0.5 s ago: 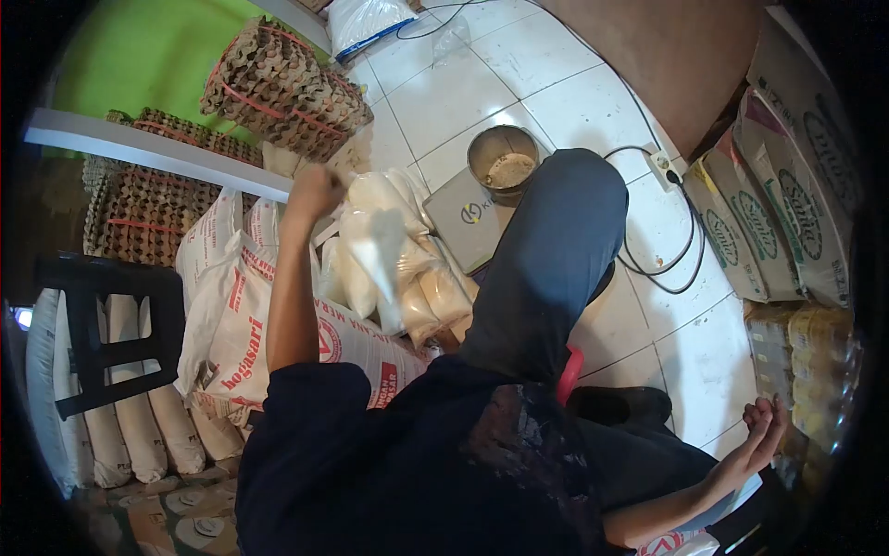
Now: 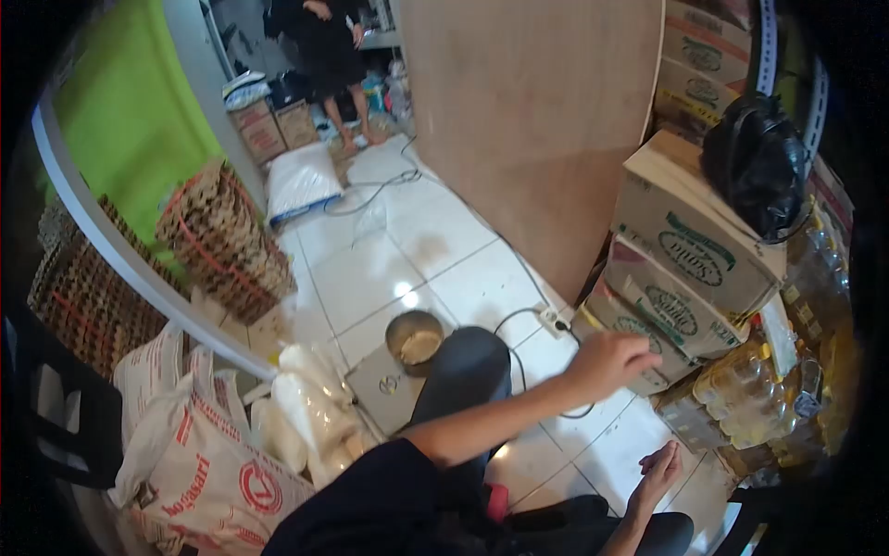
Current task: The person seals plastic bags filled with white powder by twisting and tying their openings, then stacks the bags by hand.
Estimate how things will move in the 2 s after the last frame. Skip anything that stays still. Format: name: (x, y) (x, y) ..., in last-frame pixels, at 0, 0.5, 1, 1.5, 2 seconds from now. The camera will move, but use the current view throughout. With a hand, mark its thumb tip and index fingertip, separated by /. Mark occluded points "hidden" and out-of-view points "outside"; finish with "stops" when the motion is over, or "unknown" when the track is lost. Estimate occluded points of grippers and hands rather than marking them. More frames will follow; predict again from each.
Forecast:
left hand: (652, 360)/(635, 360) (636, 380)/(627, 384) (638, 385)/(627, 390) (639, 396)/(630, 400) (639, 412)/(628, 410)
right hand: (676, 442)/(659, 460) (672, 437)/(660, 445) (673, 427)/(661, 435) (671, 419)/(656, 432) (670, 420)/(655, 434)

